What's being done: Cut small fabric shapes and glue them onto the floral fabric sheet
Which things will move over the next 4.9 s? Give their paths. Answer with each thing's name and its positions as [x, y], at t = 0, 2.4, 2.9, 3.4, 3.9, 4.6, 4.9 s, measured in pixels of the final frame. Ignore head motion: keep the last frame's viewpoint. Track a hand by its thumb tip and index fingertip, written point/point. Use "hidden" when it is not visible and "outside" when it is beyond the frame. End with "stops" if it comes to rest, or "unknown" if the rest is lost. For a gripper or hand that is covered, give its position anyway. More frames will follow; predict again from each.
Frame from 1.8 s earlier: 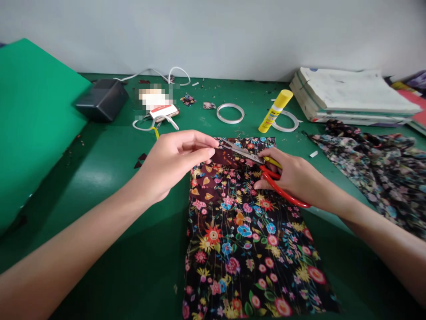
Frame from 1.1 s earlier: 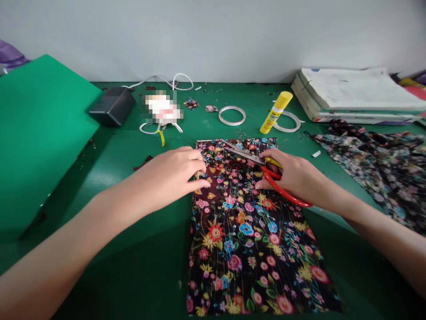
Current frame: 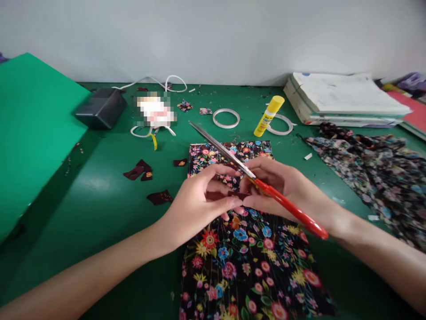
scissors with red and yellow handles: [258, 182] hidden [267, 200] stops
maroon fabric piece with yellow leaf: [236, 196] [213, 173] stops
left hand: [246, 200]/[237, 179] [216, 177]/[213, 197] [216, 177]/[213, 197] stops

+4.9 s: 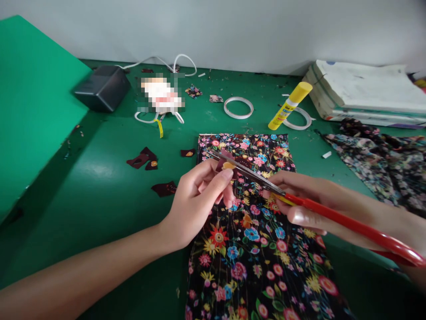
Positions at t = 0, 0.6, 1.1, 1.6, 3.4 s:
scissors with red and yellow handles: [287, 196] [287, 196] [287, 196] [288, 194] [283, 209]
left hand: [231, 168]/[227, 188] [231, 169]/[228, 188] [231, 168]/[229, 187] [230, 168]/[227, 190] [217, 165]/[218, 188]
right hand: [279, 218]/[259, 195] [279, 212]/[263, 196] [280, 212]/[262, 192] [280, 213]/[258, 188] [272, 226]/[252, 200]

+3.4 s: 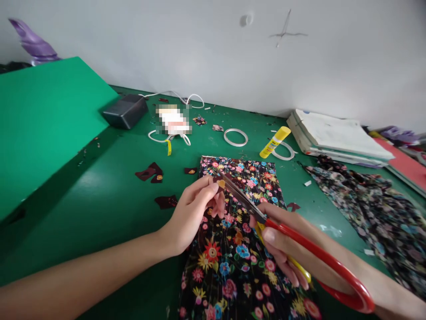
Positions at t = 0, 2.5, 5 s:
left hand: [218, 183]/[217, 202] [227, 191]/[233, 209] [223, 182]/[228, 194]
right hand: [260, 234]/[246, 217] [282, 262]/[242, 204] unknown

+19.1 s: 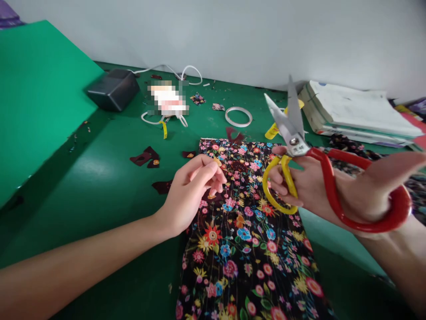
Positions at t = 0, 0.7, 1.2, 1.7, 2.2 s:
scissors with red and yellow handles: [306, 160] [279, 164] stops
maroon fabric piece with yellow leaf: [217, 163] [227, 168] hidden hidden hidden
maroon fabric piece with yellow leaf: hidden hidden [220, 169] [218, 180] [216, 192]
left hand: [219, 163]/[219, 180] [227, 168]/[227, 184] [238, 216]/[240, 227] [216, 179]/[213, 181] [217, 195]/[209, 195]
right hand: [417, 152]/[284, 172] [286, 151]/[259, 165] [280, 155]/[260, 166] [279, 158]/[262, 168] [277, 159]/[256, 166]

